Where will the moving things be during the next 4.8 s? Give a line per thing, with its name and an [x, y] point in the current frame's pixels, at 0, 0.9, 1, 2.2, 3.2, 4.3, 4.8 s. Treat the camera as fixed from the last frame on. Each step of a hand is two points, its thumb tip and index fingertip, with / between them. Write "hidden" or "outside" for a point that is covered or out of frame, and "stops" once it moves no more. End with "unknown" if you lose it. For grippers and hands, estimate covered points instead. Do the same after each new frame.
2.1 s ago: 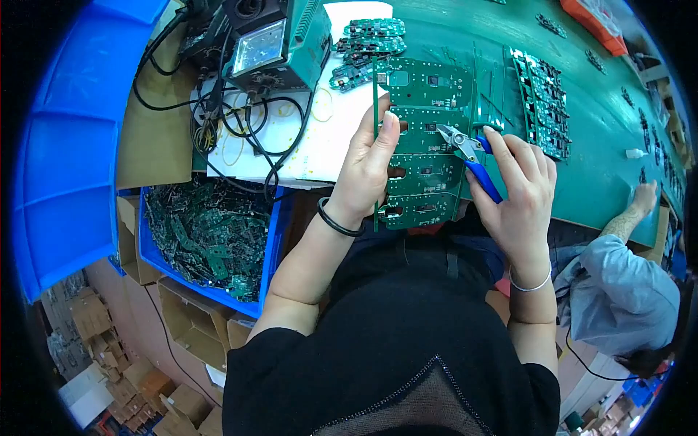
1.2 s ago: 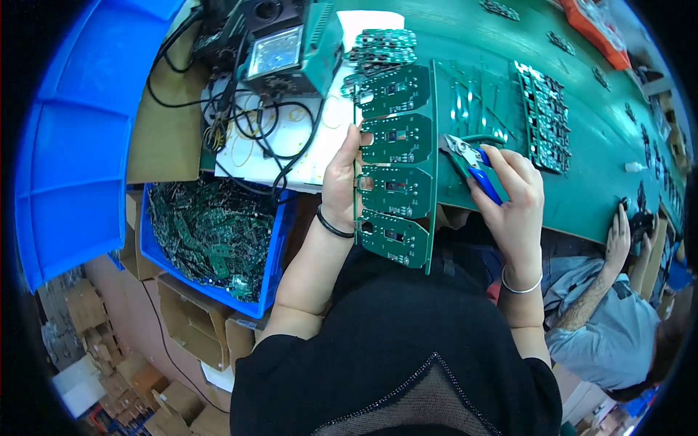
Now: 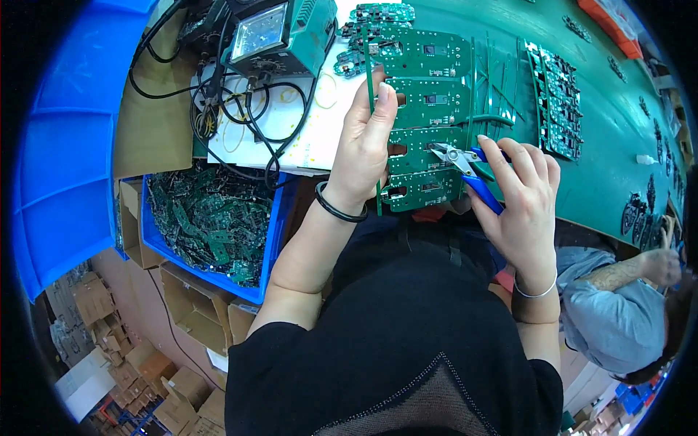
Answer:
blue-handled cutters: [469, 169] [467, 168] [467, 168] [486, 137] [458, 184] [456, 181] [455, 178]
green circuit board panel: [423, 122] [417, 120] [417, 120] [409, 134] [413, 101] [401, 98] [396, 96]
left hand: [384, 87]/[396, 66] [382, 87]/[396, 65] [380, 86]/[394, 65] [357, 94]/[414, 84] [360, 64]/[382, 48] [343, 64]/[367, 44] [327, 63]/[355, 45]
right hand: [483, 190]/[488, 139] [476, 190]/[485, 142] [475, 191]/[484, 143] [485, 159]/[498, 121] [476, 205]/[480, 154] [472, 201]/[477, 152] [468, 200]/[473, 158]

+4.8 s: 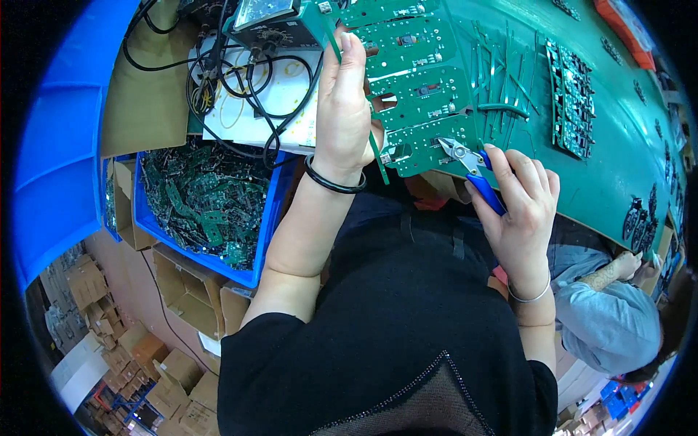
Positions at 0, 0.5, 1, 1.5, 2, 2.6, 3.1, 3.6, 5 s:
blue-handled cutters: [473, 167] [519, 142] [553, 173] [578, 175] stops
green-handled pliers: [486, 110] [486, 110] [486, 110] [486, 110] [486, 110] [486, 110] [486, 110] [486, 110] [517, 115]
green circuit board panel: [414, 74] [433, 125] [433, 113] [455, 144] [424, 102] [480, 87] [506, 113] [427, 57] [429, 62]
left hand: [342, 33]/[372, 18] [389, 74]/[446, 77] [394, 68]/[457, 71] [410, 85]/[462, 96] [368, 60]/[411, 56] [441, 80]/[415, 33] [457, 109]/[453, 96] [410, 59]/[418, 62] [396, 52]/[403, 36]
right hand: [480, 190]/[490, 147] [502, 159]/[524, 130] [545, 188]/[566, 172] [498, 145]/[509, 130] [482, 197]/[483, 194] [487, 139]/[499, 112] [522, 118]/[528, 97] [481, 161]/[502, 97] [501, 139]/[508, 108]

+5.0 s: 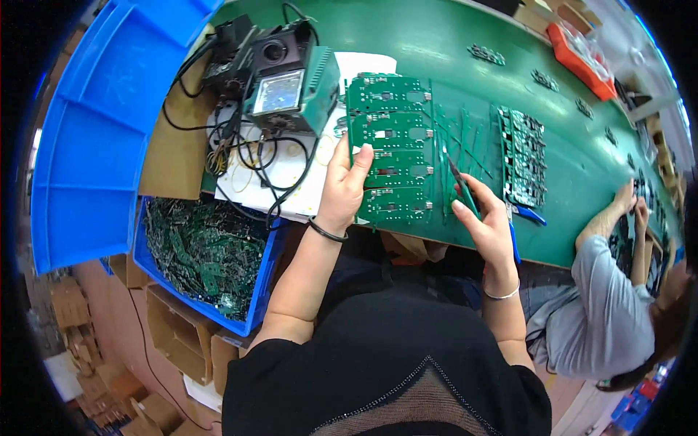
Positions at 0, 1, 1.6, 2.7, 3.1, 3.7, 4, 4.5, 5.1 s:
green-handled pliers: [461, 183] [481, 176] [498, 147] [465, 161] [465, 167] [464, 170] [463, 184] [458, 187] [483, 194]
green circuit board panel: [393, 149] [375, 144] [455, 136] [414, 140] [417, 143] [408, 141] [409, 137] [411, 141] hidden
left hand: [368, 144]/[374, 128] [352, 133]/[347, 105] [409, 128]/[393, 97] [406, 128]/[397, 106] [406, 127]/[399, 107] [396, 121]/[392, 107] [396, 120]/[391, 105] [393, 117]/[396, 105] [356, 73]/[343, 61]
right hand: [453, 204]/[460, 177] [480, 191]/[489, 172] [458, 164]/[482, 133] [462, 174]/[458, 160] [467, 176]/[456, 168] [462, 187]/[458, 174] [457, 201]/[460, 187] [468, 197]/[448, 192] [486, 198]/[474, 199]

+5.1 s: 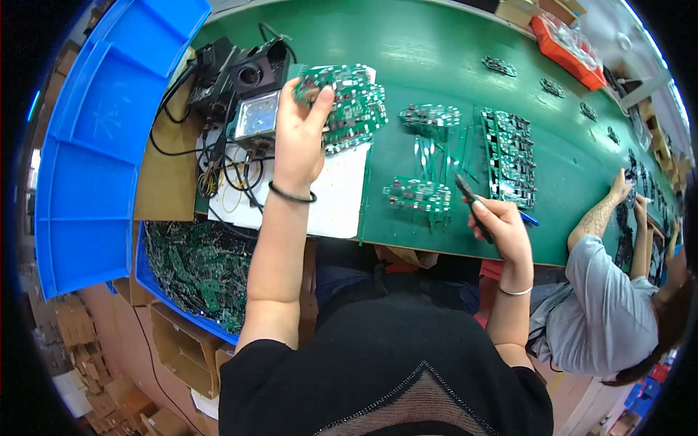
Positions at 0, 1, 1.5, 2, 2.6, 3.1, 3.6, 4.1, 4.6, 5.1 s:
green-handled pliers: [471, 199] [439, 219] [440, 222] [439, 222] [437, 224] [438, 222] [439, 222] [453, 219] [480, 171] [480, 143]
small green circuit board: [430, 114] [430, 114] [430, 114] [430, 114] [430, 114] [430, 114] [430, 114] [440, 123] [453, 110] [444, 99]
small green circuit board: [342, 93] [434, 52] [439, 54] [445, 53] [445, 53] [459, 51] [482, 57] stops
small green circuit board: [351, 118] [435, 62] [433, 56] [441, 62] [378, 37] [382, 39] [393, 38] [423, 42] stops
left hand: [333, 89]/[322, 77] [440, 44]/[427, 44] [436, 44]/[428, 42] [448, 52]/[434, 47] [383, 31]/[378, 28] [458, 63]/[445, 45] [407, 49]/[395, 35] [436, 132]/[436, 101] [437, 126]/[451, 96] [444, 119]/[444, 88]
right hand: [475, 204]/[464, 205] [437, 232]/[447, 202] [438, 234]/[448, 205] [437, 233]/[446, 204] [437, 236]/[447, 206] [437, 235]/[445, 204] [439, 233]/[448, 205] [447, 229]/[459, 202] [470, 187]/[486, 163] [469, 156]/[485, 136]

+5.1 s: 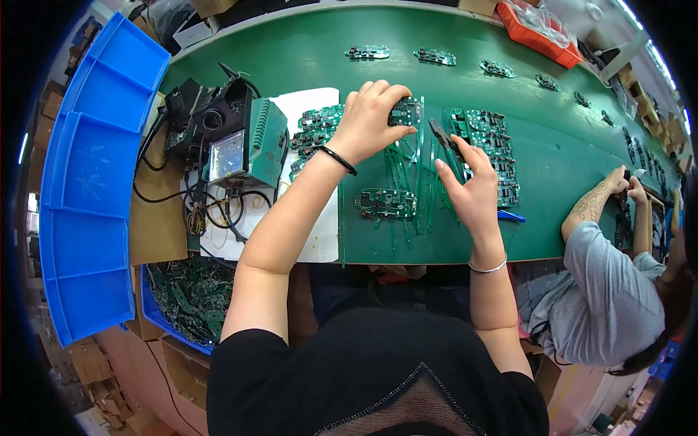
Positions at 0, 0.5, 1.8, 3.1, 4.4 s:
green-handled pliers: [449, 148] [441, 145] [437, 140] [429, 241] [434, 222]
small green circuit board: [397, 112] [396, 113] [378, 177] [376, 212] [280, 50]
small green circuit board: [386, 204] [386, 204] [386, 204] [400, 203] [347, 53]
left hand: [411, 129]/[405, 97] [413, 132]/[410, 98] [394, 190]/[400, 150] [387, 209]/[400, 175] [281, 66]/[283, 49]
right hand: [440, 164]/[455, 139] [438, 159]/[444, 141] [442, 151]/[439, 139] [451, 236]/[431, 228] [426, 252]/[432, 224]

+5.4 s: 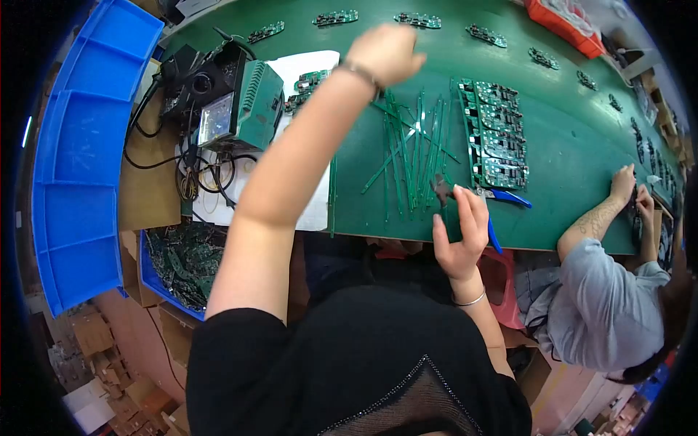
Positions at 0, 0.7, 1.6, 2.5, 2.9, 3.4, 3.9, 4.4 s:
blue-handled cutters: [496, 204] [496, 204] [496, 204] [529, 200] [469, 197] [442, 197] [442, 190] [423, 178]
green-handled pliers: [445, 198] [430, 190] stops
green circuit board panel: [493, 133] [493, 133] [354, 164] [368, 188] [362, 198] [363, 195] [384, 199] [381, 201]
left hand: [417, 58]/[404, 51] [372, 145]/[374, 139] [307, 134]/[346, 130] [330, 146]/[355, 148] [322, 150]/[351, 148] [320, 153]/[351, 151] [347, 157]/[365, 160] [347, 165]/[373, 155]
right hand: [441, 219]/[458, 190] [476, 155]/[524, 128] [441, 237]/[459, 187] [531, 223]/[508, 180] [465, 230]/[450, 172] [439, 231]/[451, 179] [450, 214]/[460, 169] [440, 204]/[443, 155]

